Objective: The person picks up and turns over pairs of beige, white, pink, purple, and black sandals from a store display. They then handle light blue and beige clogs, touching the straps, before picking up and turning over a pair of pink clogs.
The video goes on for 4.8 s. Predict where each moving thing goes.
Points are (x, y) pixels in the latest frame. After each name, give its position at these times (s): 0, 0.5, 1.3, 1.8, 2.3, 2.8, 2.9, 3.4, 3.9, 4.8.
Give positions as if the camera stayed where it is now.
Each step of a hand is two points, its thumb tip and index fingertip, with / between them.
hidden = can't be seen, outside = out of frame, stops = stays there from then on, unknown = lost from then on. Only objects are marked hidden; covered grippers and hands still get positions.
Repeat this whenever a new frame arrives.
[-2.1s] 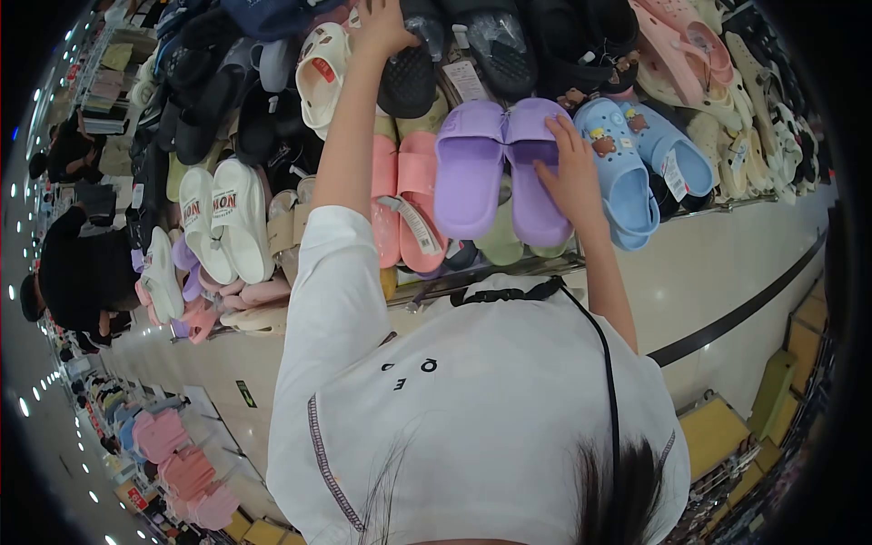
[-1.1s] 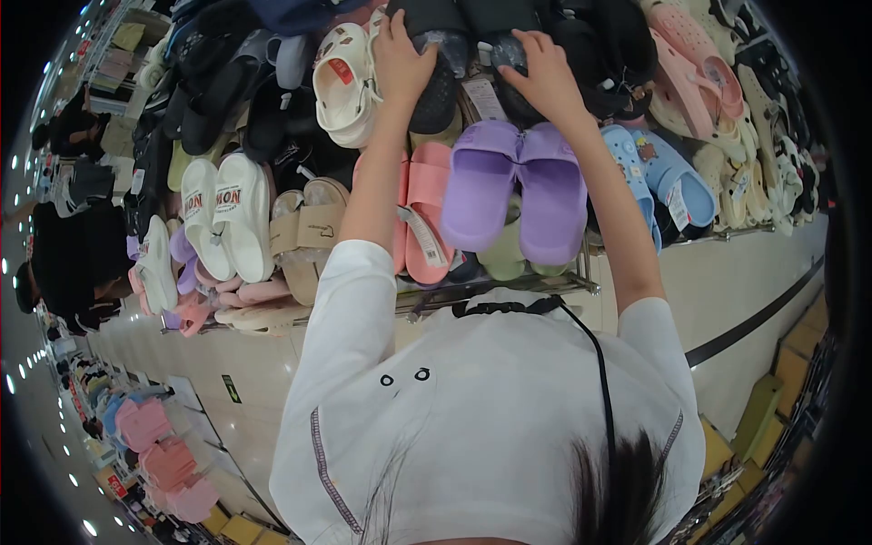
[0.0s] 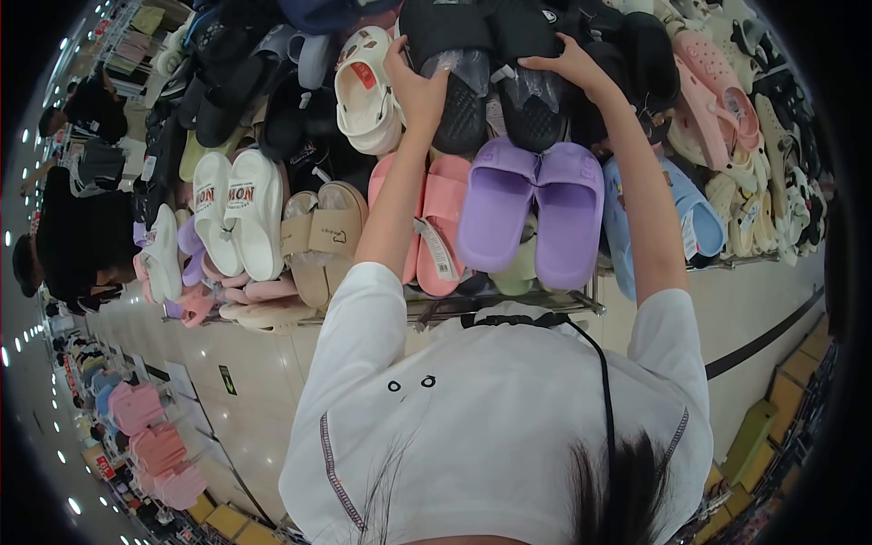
pair of black slide sandals: (490, 65) (475, 53) (464, 67) (481, 69) (486, 78) (484, 77) (486, 78) (490, 76) (509, 78) (509, 78)
pair of black clogs with bear charms: (638, 79) (638, 79) (638, 79) (638, 79) (638, 79) (638, 79) (638, 79) (638, 79) (647, 93) (711, 135)
left hand: (448, 65)/(403, 40) (429, 75)/(384, 61) (405, 89)/(355, 74) (450, 73)/(400, 50) (466, 65)/(467, 40) (483, 63)/(475, 37) (483, 63)/(475, 37) (491, 64)/(484, 47) (640, 130)/(632, 98) (687, 123)/(666, 99)
right hand: (523, 67)/(560, 37) (526, 69)/(530, 3) (519, 96)/(568, 45) (536, 76)/(559, 50) (524, 69)/(524, 42) (495, 67)/(501, 36) (494, 68)/(500, 36) (615, 105)/(628, 89) (647, 106)/(653, 97) (704, 100)/(713, 84)

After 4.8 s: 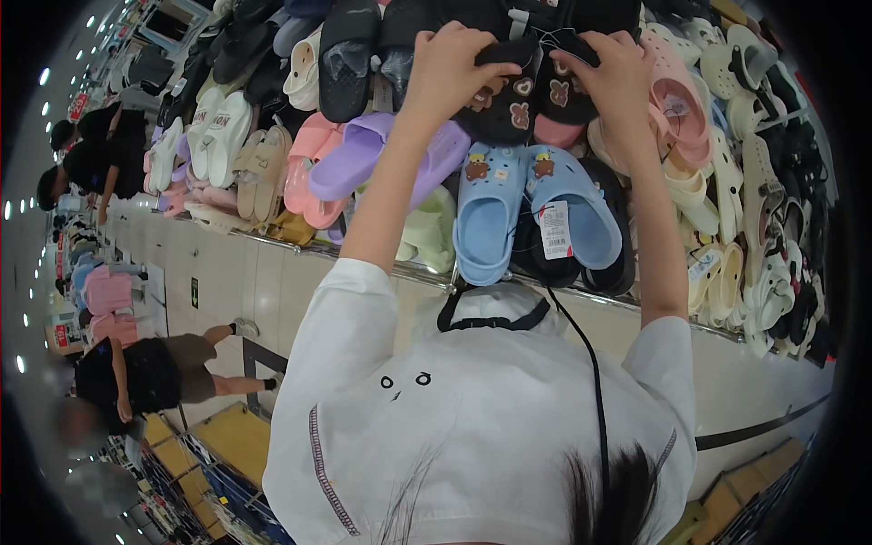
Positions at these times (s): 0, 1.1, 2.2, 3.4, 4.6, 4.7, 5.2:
pair of black clogs with bear charms: (531, 79) (480, 189) (506, 79) (517, 93) (512, 120) stops
left hand: (516, 77)/(492, 56) (500, 117)/(493, 112) (446, 116)/(416, 75) (449, 98)/(473, 74) (548, 86)/(567, 62) (555, 82)/(558, 54) (569, 60)/(551, 36)
right hand: (558, 57)/(580, 42) (523, 158)/(506, 93) (552, 101)/(546, 87) (532, 140)/(559, 112) (499, 183)/(541, 131) (498, 184)/(538, 131) (490, 180)/(533, 127)

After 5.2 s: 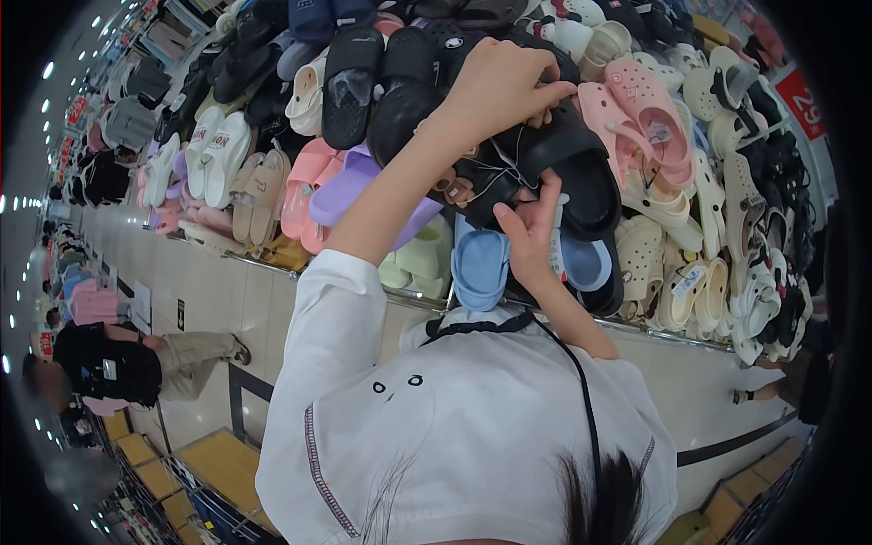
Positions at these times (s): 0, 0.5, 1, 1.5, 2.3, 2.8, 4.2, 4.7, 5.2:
left hand: (569, 96)/(553, 73) (546, 119)/(570, 105) (526, 122)/(556, 110) (540, 112)/(549, 89) (530, 119)/(508, 103) (501, 132)/(511, 110) (491, 102)/(488, 86) (498, 102)/(481, 83) (460, 142)/(455, 114)
right hand: (496, 207)/(535, 158) (509, 202)/(545, 157) (509, 204)/(541, 158) (515, 198)/(547, 153) (505, 197)/(536, 156) (504, 205)/(534, 162) (504, 206)/(534, 164) (504, 204)/(538, 162) (514, 197)/(549, 160)

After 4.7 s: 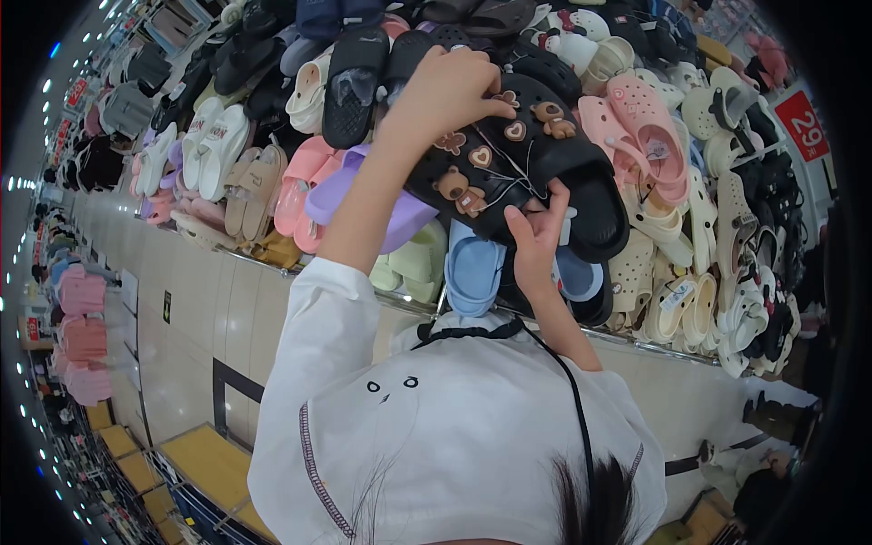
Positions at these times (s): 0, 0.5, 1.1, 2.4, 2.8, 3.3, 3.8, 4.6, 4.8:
pair of black clogs with bear charms: (514, 155) (517, 157) (516, 155) (520, 73) (530, 85) (520, 95) stops
left hand: (504, 112)/(488, 92) (465, 149)/(463, 122) (483, 127)/(459, 101) (462, 110)/(429, 68) (484, 109)/(459, 82) (475, 128)/(459, 112) (467, 127)/(448, 103) (494, 102)/(472, 95) (493, 101)/(470, 96)
right hand: (504, 212)/(539, 174) (514, 206)/(550, 172) (513, 206)/(549, 172) (525, 121)/(536, 100) (533, 110)/(535, 105) (546, 143)/(556, 105) (554, 137)/(568, 125) (543, 103)/(564, 99) (544, 103)/(562, 94)

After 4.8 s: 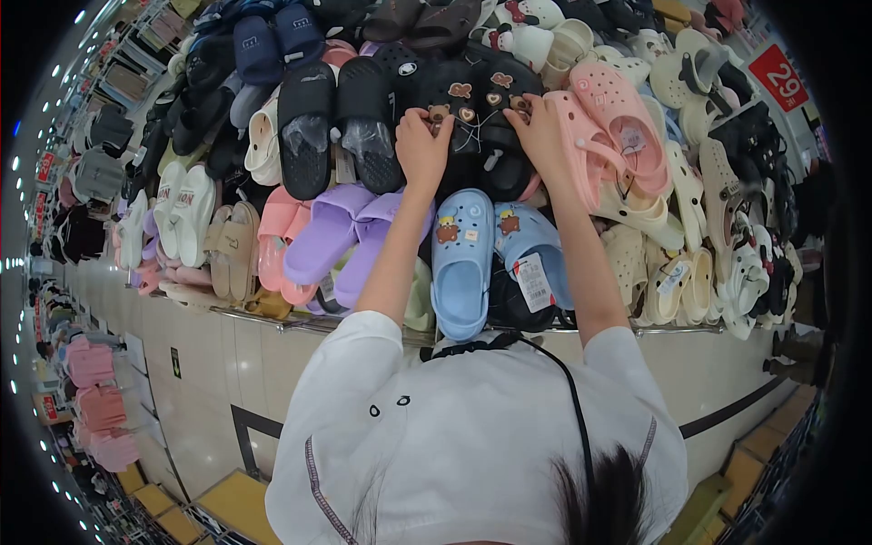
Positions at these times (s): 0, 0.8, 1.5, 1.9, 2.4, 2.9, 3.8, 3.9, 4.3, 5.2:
pair of black clogs with bear charms: (480, 114) (465, 121) (461, 126) (472, 156) (472, 156) (472, 156) (472, 156) (472, 156) (472, 156) (481, 148)
left hand: (452, 122)/(426, 120) (448, 171)/(429, 157) (456, 303)/(445, 282) (458, 301)/(441, 274) (440, 272)/(429, 250) (449, 291)/(438, 258) (444, 284)/(434, 248) (447, 287)/(436, 251) (467, 289)/(471, 253) (468, 142)/(416, 111)
right hand: (506, 112)/(524, 97) (461, 121)/(470, 108) (487, 98)/(499, 84) (562, 264)/(567, 247) (563, 263)/(574, 253) (555, 322)/(569, 306) (545, 310)/(564, 290) (543, 311)/(563, 289) (555, 298)/(570, 261) (515, 159)/(507, 136)

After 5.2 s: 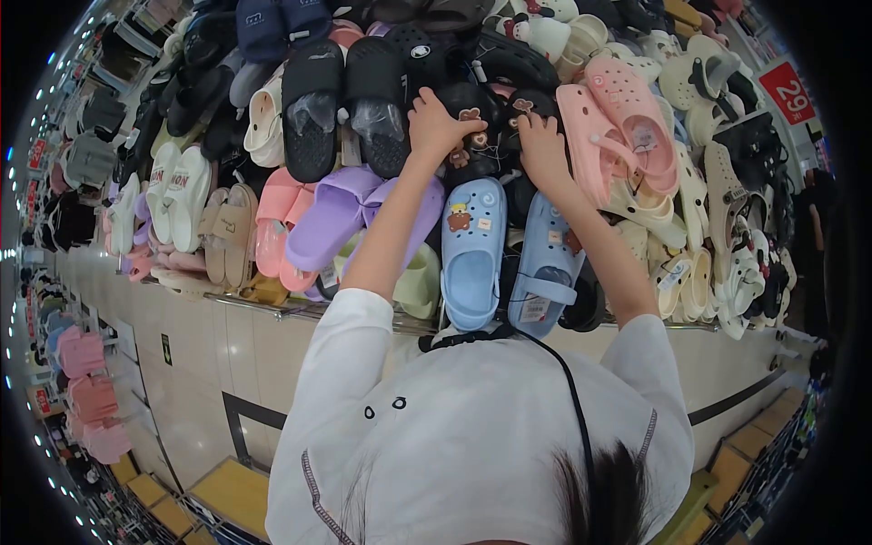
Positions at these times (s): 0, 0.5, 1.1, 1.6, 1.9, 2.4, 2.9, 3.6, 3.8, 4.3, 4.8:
pair of black clogs with bear charms: (499, 136) (505, 60) (504, 68) (500, 78) stops
pair of light blue clogs: (512, 255) (512, 255) (512, 255) (511, 254) (514, 247) (507, 215) stops
left hand: (483, 129)/(430, 94) (489, 28)/outside (492, 35)/outside (477, 258)/(457, 218) (463, 238)/(455, 207) (469, 214)/(458, 183) (521, 236)/(519, 210) (532, 271)/(534, 248) (531, 272)/(533, 249) (528, 273)/(533, 248) (482, 199)/(459, 172)
right hand: (527, 149)/(522, 126) (543, 71)/(540, 40) (530, 77)/(531, 41) (546, 273)/(568, 229) (544, 308)/(547, 251) (550, 234)/(548, 218) (559, 254)/(567, 226) (586, 242)/(579, 218) (550, 203)/(549, 175) (551, 187)/(549, 167) (557, 200)/(561, 182)

